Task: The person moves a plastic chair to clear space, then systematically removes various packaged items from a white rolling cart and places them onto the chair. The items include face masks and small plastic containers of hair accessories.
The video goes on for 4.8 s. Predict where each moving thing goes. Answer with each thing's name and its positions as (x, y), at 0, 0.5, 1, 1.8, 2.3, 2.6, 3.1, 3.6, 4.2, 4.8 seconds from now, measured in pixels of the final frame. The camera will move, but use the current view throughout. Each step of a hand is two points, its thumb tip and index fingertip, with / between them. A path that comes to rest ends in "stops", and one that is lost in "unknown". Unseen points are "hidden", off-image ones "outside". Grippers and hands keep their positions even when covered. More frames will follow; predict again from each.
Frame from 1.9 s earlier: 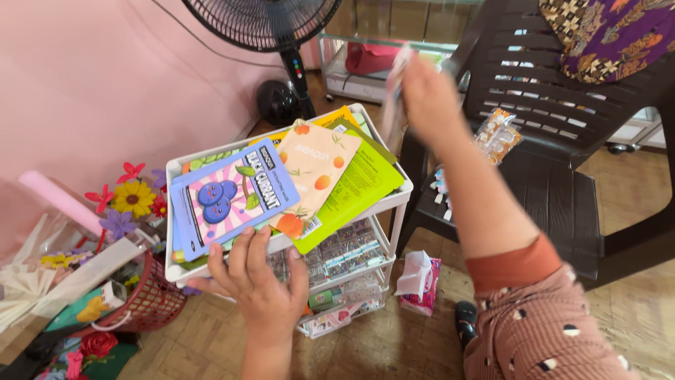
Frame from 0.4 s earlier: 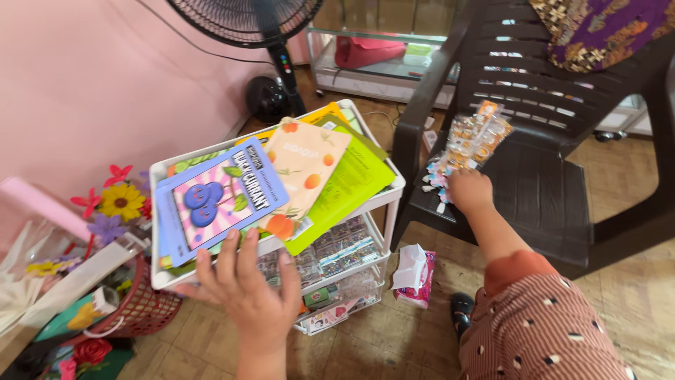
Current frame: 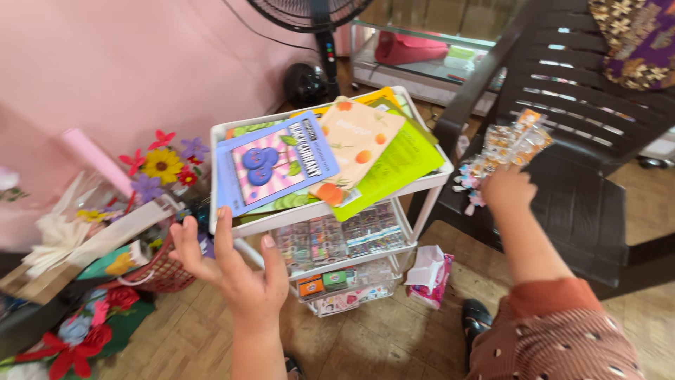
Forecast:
blue black currant face mask packs: (273, 161) (273, 161) (273, 161) (300, 169) (282, 110) (296, 118) (367, 104) (547, 184) (538, 184) (549, 187)
left hand: (266, 239)/(229, 214) (257, 247)/(234, 208) (298, 204)/(277, 158) (293, 165)/(269, 143) (252, 116)/(245, 114) (274, 136)/(267, 114) (345, 134)/(330, 100) (531, 200)/(526, 155) (510, 229)/(510, 211) (510, 234)/(517, 217)
right hand: (487, 176)/(502, 171) (390, 214)/(381, 161) (372, 223)/(361, 179) (345, 214)/(352, 154) (326, 134)/(331, 115) (320, 130)/(320, 109) (392, 136)/(407, 85) (558, 217)/(562, 199) (544, 212)/(551, 204) (544, 226)/(547, 220)

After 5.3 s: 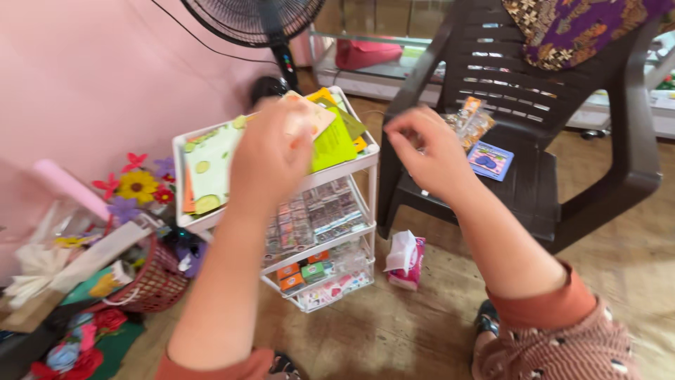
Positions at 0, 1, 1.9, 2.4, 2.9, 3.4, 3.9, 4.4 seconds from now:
peach-print face mask pack: (310, 116) (252, 78) (245, 84) (287, 152) (268, 152) (217, 70) hidden hidden
olive green and yellow face mask packs: (348, 121) (309, 128) (312, 40) (257, 87) (264, 95) (285, 89) (264, 104) (270, 135)
left hand: (307, 134)/(302, 114) (211, 71)/(216, 71) (208, 76)/(210, 76) (259, 97)/(253, 78) (259, 98)/(247, 69) (245, 97)/(230, 61) (240, 81)/(227, 58) (189, 102)/(185, 124)
right hand: (393, 141)/(393, 135) (311, 90)/(332, 70) (352, 26)/(368, 10) (287, 72)/(295, 46) (289, 91)/(276, 46) (308, 61)/(320, 58) (267, 79)/(282, 68) (265, 113)/(295, 104)

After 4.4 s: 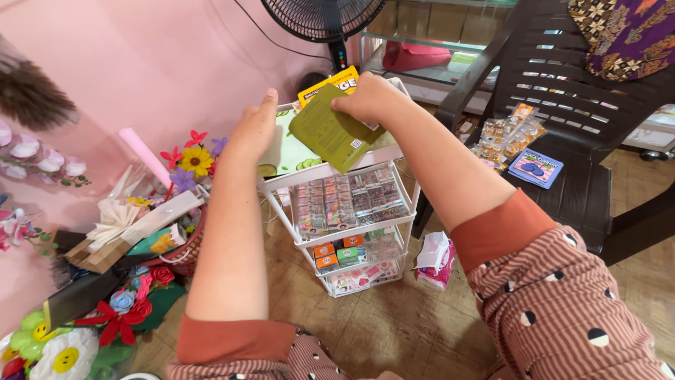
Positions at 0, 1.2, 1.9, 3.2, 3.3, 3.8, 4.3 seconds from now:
olive green and yellow face mask packs: (335, 127) (322, 103) (556, 134) (542, 160) stops
left hand: (272, 91)/(260, 111) (304, 107)/(277, 70) (481, 143)/(470, 90) (466, 193)/(473, 176) (448, 198)/(456, 181) (289, 132)/(267, 105) (273, 139)/(262, 128)
right hand: (334, 106)/(359, 101) (323, 106)/(335, 53) (558, 132)/(565, 107) (514, 140)/(520, 133) (495, 141)/(496, 132) (379, 111)/(393, 101) (366, 98)/(391, 97)

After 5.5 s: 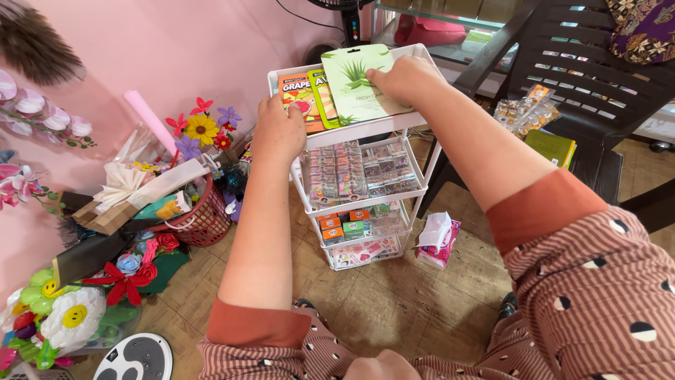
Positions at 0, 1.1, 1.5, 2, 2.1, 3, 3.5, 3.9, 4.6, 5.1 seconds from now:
aloe face mask with assorted packs: (362, 83) (347, 86) (381, 58) (419, 29) (429, 25) (414, 52) (363, 39) (345, 72) (342, 72) (337, 52)
orange grapefruit face mask pack: (298, 99) (298, 97) (325, 96) (355, 90) (355, 90) (349, 90) (356, 109) hidden hidden hidden
left hand: (292, 105)/(279, 95) (292, 106)/(280, 98) (298, 107)/(289, 105) (324, 111)/(306, 107) (320, 113)/(300, 102) (345, 78)/(318, 76) (358, 46)/outside (342, 68)/(308, 35) (335, 80)/(329, 84) (343, 67)/(304, 44)
right hand: (367, 72)/(399, 83) (358, 82)/(358, 78) (389, 57)/(393, 46) (425, 28)/(433, 9) (433, 25)/(435, 9) (433, 50)/(435, 33) (374, 53)/outside (354, 68)/(372, 42) (349, 67)/(351, 69) (348, 59)/(360, 35)

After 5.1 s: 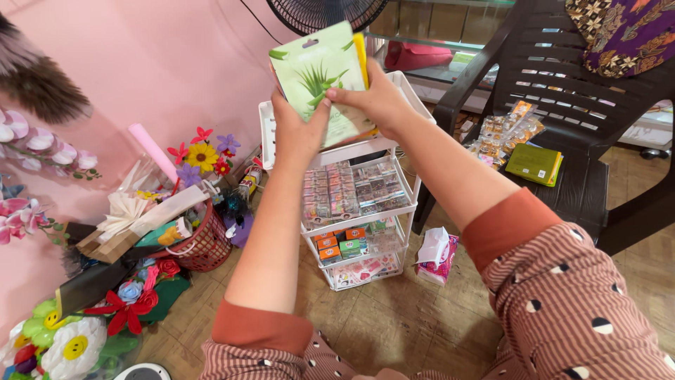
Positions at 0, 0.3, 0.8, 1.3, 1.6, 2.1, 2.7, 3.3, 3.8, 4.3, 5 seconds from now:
aloe face mask with assorted packs: (322, 87) (380, 69) (549, 153) (520, 188) (537, 171) (541, 163) (546, 164) (546, 164) (546, 164) (554, 152) (554, 145)
left hand: (328, 100)/(291, 81) (386, 99)/(329, 57) (529, 168)/(507, 119) (520, 194)/(507, 164) (535, 192)/(519, 152) (522, 195)/(540, 174) (503, 200)/(516, 184) (420, 243)/(432, 228) (488, 241)/(498, 233) (519, 211)/(515, 191) (521, 202)/(516, 184)
right hand: (331, 93)/(343, 70) (392, 92)/(419, 29) (535, 169)/(576, 142) (520, 192)/(538, 176) (536, 176)/(566, 174) (540, 182)/(570, 168) (534, 185)/(556, 167) (505, 223)/(509, 205) (520, 214)/(522, 188) (529, 185)/(524, 166) (529, 175)/(525, 158)

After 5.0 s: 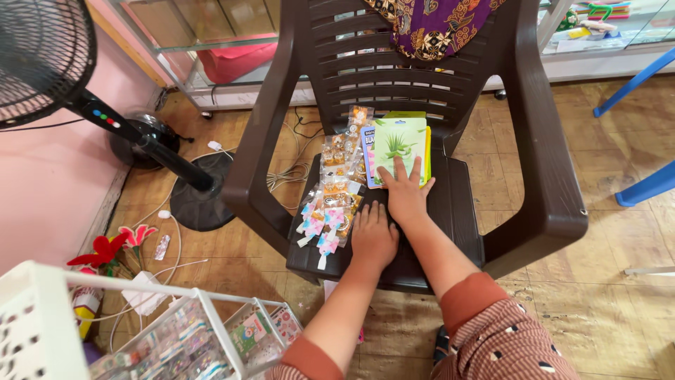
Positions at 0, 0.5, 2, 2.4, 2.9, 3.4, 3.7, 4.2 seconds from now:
aloe face mask with assorted packs: (399, 150) (396, 176) stops
small clear box of hair accessories: hidden hidden hidden hidden outside outside outside (356, 318)
left hand: (393, 228)/(381, 205) (325, 347)/(331, 318) outside outside outside outside outside outside
right hand: (390, 189)/(379, 170) (373, 225)/(376, 207) outside/(102, 372) outside/(123, 350) outside outside outside (360, 335)/(366, 294)

